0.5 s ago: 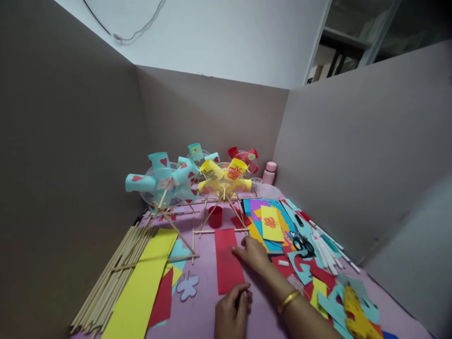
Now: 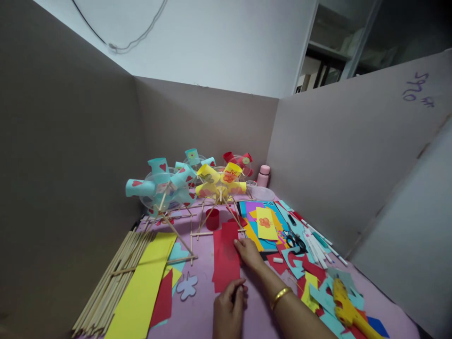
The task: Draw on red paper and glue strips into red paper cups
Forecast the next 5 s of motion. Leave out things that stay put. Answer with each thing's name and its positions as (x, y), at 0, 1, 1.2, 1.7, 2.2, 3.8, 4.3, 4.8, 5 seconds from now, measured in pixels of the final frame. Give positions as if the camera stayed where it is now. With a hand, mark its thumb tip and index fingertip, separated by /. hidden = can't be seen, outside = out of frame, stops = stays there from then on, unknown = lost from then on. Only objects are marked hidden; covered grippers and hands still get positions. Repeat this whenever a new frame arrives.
red paper strip: (228, 257) (251, 279) (253, 297) (236, 286) (250, 296) hidden (277, 336) stops
yellow hot glue gun: (348, 311) (348, 311) (348, 311) (348, 311) (348, 311) (359, 303) (364, 305) (365, 310) (357, 318)
left hand: (243, 286)/(247, 284) (217, 266)/(213, 257) (233, 271)/(228, 265) (227, 264)/(226, 277) (245, 299)/(233, 320) unknown
right hand: (233, 242)/(235, 242) (251, 258)/(258, 273) (250, 271)/(257, 283) (249, 322)/(247, 332) (267, 279)/(259, 273) (365, 319)/(353, 300) (363, 317)/(357, 306) (366, 332)/(358, 307) outside/(348, 312)

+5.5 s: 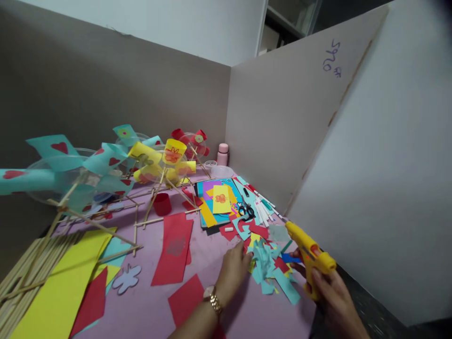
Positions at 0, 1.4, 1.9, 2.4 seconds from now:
yellow hot glue gun: (311, 252) (204, 328) hidden hidden
left hand: (250, 252)/(252, 247) outside outside outside
right hand: (308, 267)/(302, 252) outside/(207, 326) unknown

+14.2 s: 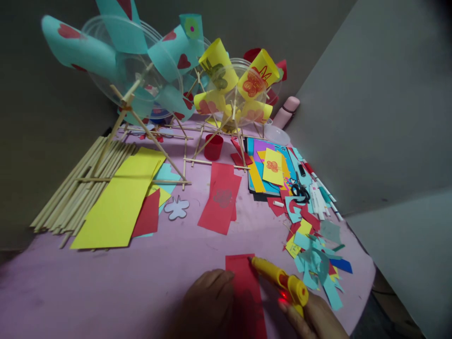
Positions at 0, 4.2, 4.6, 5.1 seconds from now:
yellow hot glue gun: (283, 280) hidden hidden (351, 266)

